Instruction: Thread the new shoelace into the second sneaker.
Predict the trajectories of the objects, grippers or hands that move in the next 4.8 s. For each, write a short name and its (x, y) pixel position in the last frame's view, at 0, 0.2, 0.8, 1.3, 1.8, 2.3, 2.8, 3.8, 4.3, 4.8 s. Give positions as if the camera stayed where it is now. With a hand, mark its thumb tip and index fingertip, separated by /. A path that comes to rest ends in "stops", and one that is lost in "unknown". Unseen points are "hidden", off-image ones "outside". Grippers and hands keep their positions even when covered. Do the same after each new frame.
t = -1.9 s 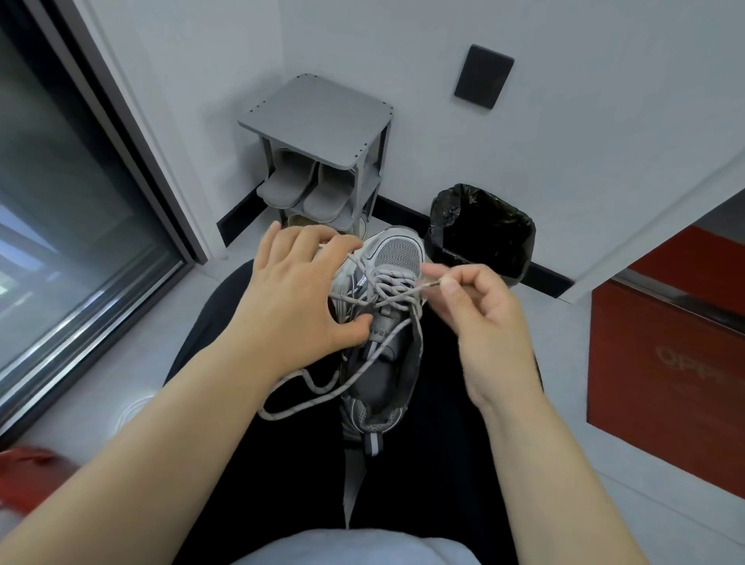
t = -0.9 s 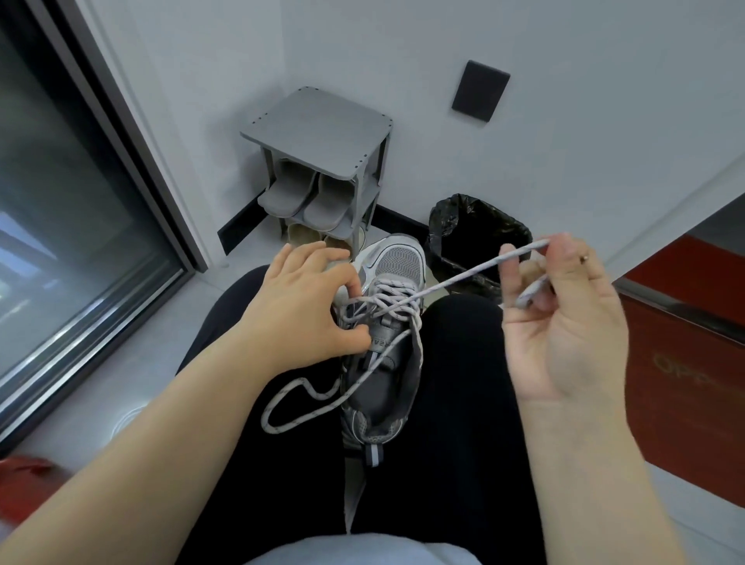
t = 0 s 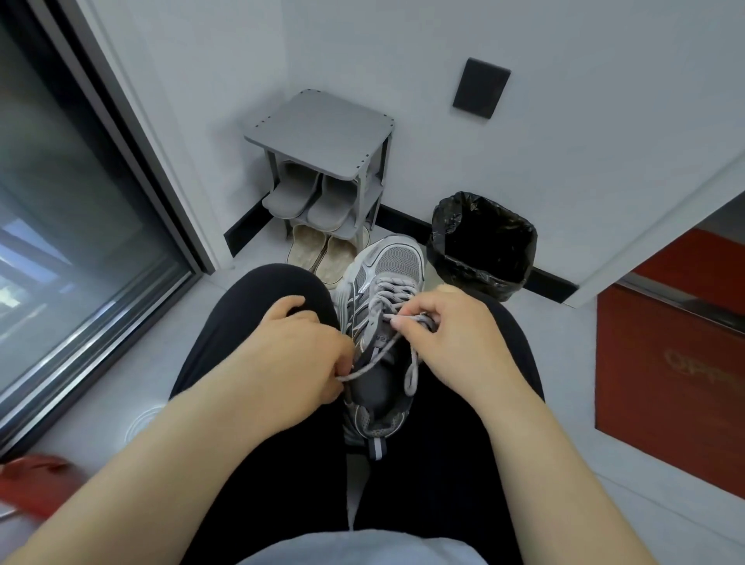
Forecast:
grey and white sneaker: (380, 340) (382, 342) (397, 333) (395, 341) (395, 341) (388, 340) (379, 339) stops
light grey shoelace: (387, 315) (386, 314) (409, 312) (412, 319) (409, 318) (399, 316) (389, 311) (381, 307) (387, 310) (387, 309)
left hand: (360, 362)/(357, 354) (333, 292)/(332, 298) (409, 311)/(403, 315) (424, 333)/(409, 329) (399, 335)/(412, 327) (391, 334)/(389, 334) (338, 300)/(344, 310) (306, 226)/(325, 259) (379, 332)/(329, 340) (327, 372)/(279, 375)
right hand: (393, 316)/(394, 323) (404, 313)/(405, 321) (437, 318)/(409, 305) (431, 333)/(418, 321) (417, 334)/(421, 330) (406, 323)/(408, 331) (471, 278)/(453, 267) (388, 347)/(436, 254) (394, 345)/(425, 263) (401, 347)/(419, 270)

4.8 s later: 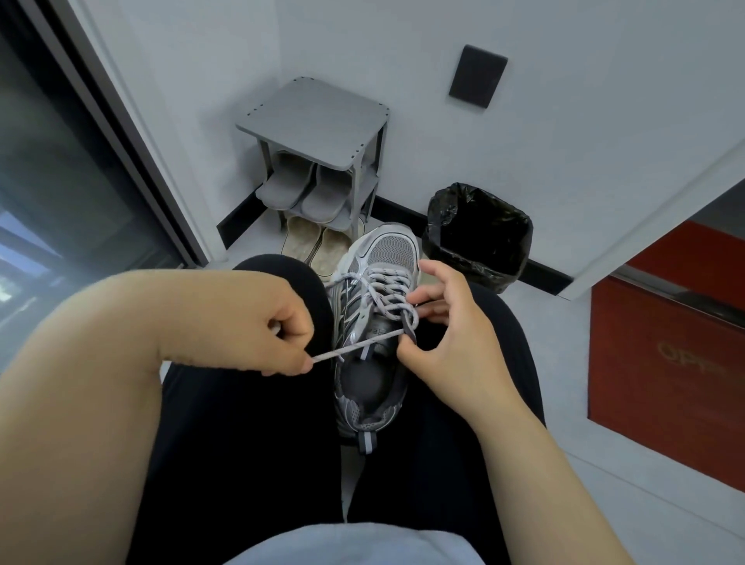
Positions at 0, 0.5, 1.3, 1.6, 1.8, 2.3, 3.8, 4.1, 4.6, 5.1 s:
left hand: (320, 363)/(270, 367) (361, 277)/(376, 243) (411, 237)/(417, 258) (313, 228)/(330, 239) (314, 245)/(339, 229) (356, 295)/(362, 300) (369, 324)/(349, 204) (378, 325)/(370, 254) (362, 318)/(353, 300) (375, 345)/(357, 311)
right hand: (395, 338)/(414, 260) (386, 334)/(389, 322) (372, 291)/(355, 298) (411, 302)/(388, 295) (390, 314)/(375, 301) (362, 320)/(372, 322) (479, 273)/(476, 285) (367, 316)/(369, 317) (483, 244)/(465, 256) (384, 339)/(383, 329)

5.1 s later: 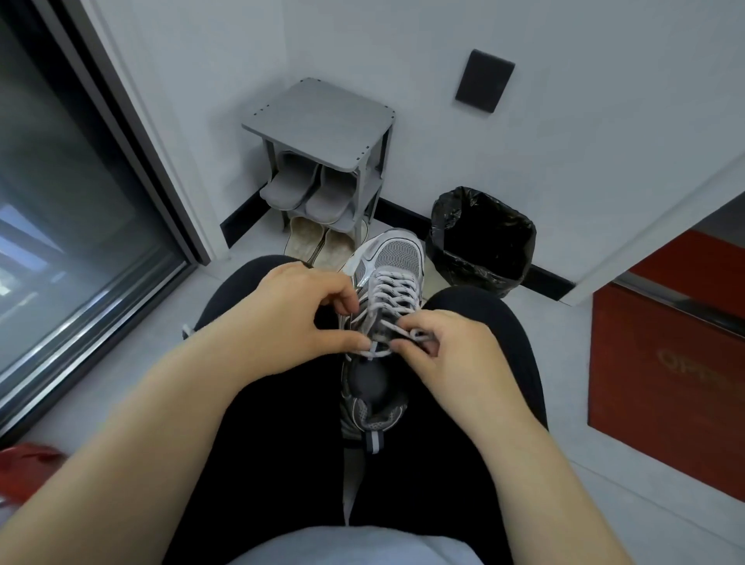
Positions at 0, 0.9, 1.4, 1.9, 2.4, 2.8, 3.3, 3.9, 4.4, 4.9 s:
grey and white sneaker: (381, 333) (383, 349) (378, 328) stops
light grey shoelace: (390, 305) (427, 314) (393, 310) (403, 309) (395, 314) (393, 310) stops
left hand: (382, 349)/(363, 313) (437, 302)/(432, 299) (376, 380)/(377, 380) (401, 326)/(399, 332) (380, 375)/(369, 384) (376, 287)/(382, 271) (386, 272)/(384, 275) (374, 271)/(374, 272) (382, 275)/(368, 282) (395, 298)/(380, 297)
right hand: (389, 342)/(388, 332) (453, 286)/(419, 273) (384, 350)/(379, 328) (361, 381)/(353, 364) (408, 382)/(408, 371) (368, 375)/(363, 375) (408, 274)/(406, 277) (413, 288)/(409, 285) (410, 286)/(409, 293) (404, 302)/(408, 302)

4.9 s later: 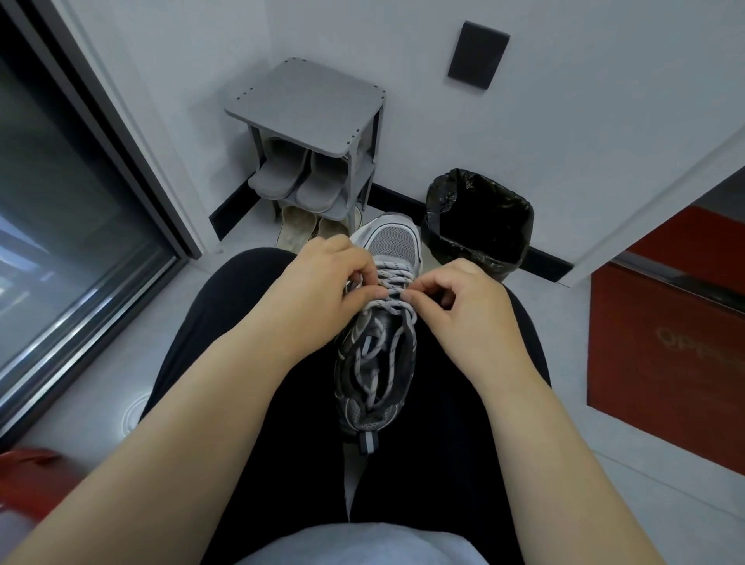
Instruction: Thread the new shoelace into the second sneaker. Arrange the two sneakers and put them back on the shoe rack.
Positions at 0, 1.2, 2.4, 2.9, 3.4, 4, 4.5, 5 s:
grey and white sneaker: (378, 326) (377, 327) (376, 328) (374, 329) (357, 305) (343, 291) (350, 277) hidden
grey and white sneaker: hidden hidden hidden hidden (394, 319) (394, 319) (379, 317) (376, 290)
light grey shoelace: (388, 299) (385, 298) (387, 295) (385, 296) (372, 254) (344, 285) (351, 276) hidden
left hand: (391, 289)/(375, 289) (380, 310)/(358, 291) (363, 336)/(374, 322) (373, 330)/(349, 318) (347, 246)/(341, 251) (321, 295)/(323, 297) (356, 285)/(352, 281) (372, 261)/(365, 251)
right hand: (400, 293)/(404, 293) (397, 318)/(404, 300) (394, 349)/(390, 331) (379, 352)/(387, 354) (369, 265)/(393, 243) (397, 322)/(413, 324) (397, 307)/(401, 319) (404, 281)/(412, 304)

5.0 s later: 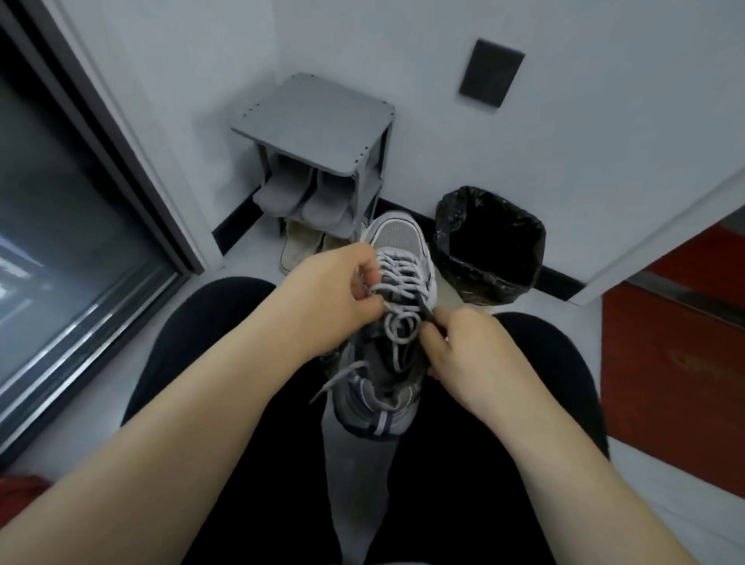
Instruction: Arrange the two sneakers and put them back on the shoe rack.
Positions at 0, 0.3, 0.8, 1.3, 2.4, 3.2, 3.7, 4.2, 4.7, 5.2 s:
grey and white sneaker: (388, 326) (379, 348) (372, 339) stops
left hand: (385, 298)/(378, 288) (369, 339)/(358, 341) (334, 281)/(325, 294) (348, 300)/(328, 316) (352, 332)/(349, 309) (341, 322)/(336, 274) (347, 325)/(341, 282) (345, 326)/(347, 279) (339, 326)/(342, 273) (341, 327)/(347, 285)
right hand: (418, 320)/(427, 343) (398, 365)/(400, 377) (417, 295)/(410, 313) (399, 331)/(402, 323) (381, 374)/(388, 376) (359, 387)/(363, 391) (403, 367)/(408, 368) (353, 331)/(357, 333) (354, 370)/(354, 376) (409, 378)/(408, 376)

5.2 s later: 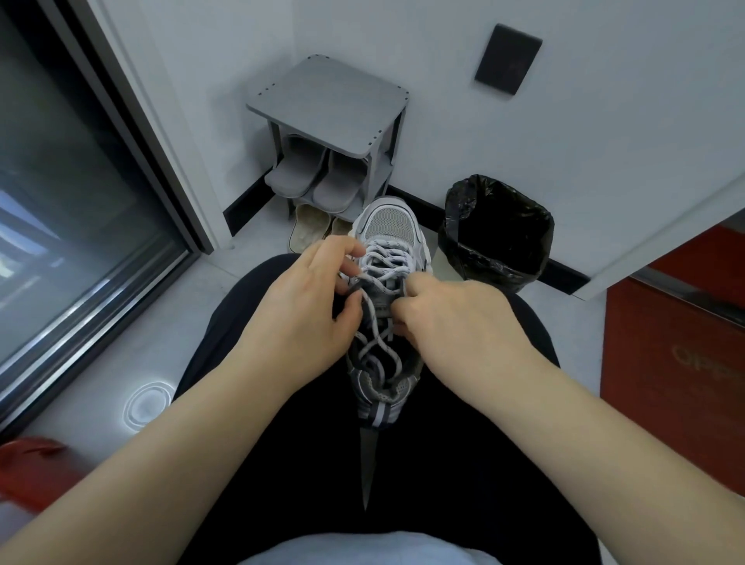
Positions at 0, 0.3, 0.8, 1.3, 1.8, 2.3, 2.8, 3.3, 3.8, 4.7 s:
left hand: (356, 296)/(364, 255) (355, 293)/(363, 260) (355, 294)/(360, 252) (374, 250)/(375, 253) (368, 242)/(368, 251) (375, 239)/(374, 245) (382, 244)/(380, 241) (360, 239)/(349, 248) (380, 255)/(363, 264) (364, 265)/(349, 270)
right hand: (420, 349)/(421, 345) (386, 337)/(377, 343) (365, 330)/(367, 338) (396, 269)/(400, 272) (413, 255)/(414, 271) (394, 252)/(400, 261) (402, 258)/(407, 258) (416, 261)/(414, 272) (398, 270)/(405, 282) (403, 277)/(406, 285)

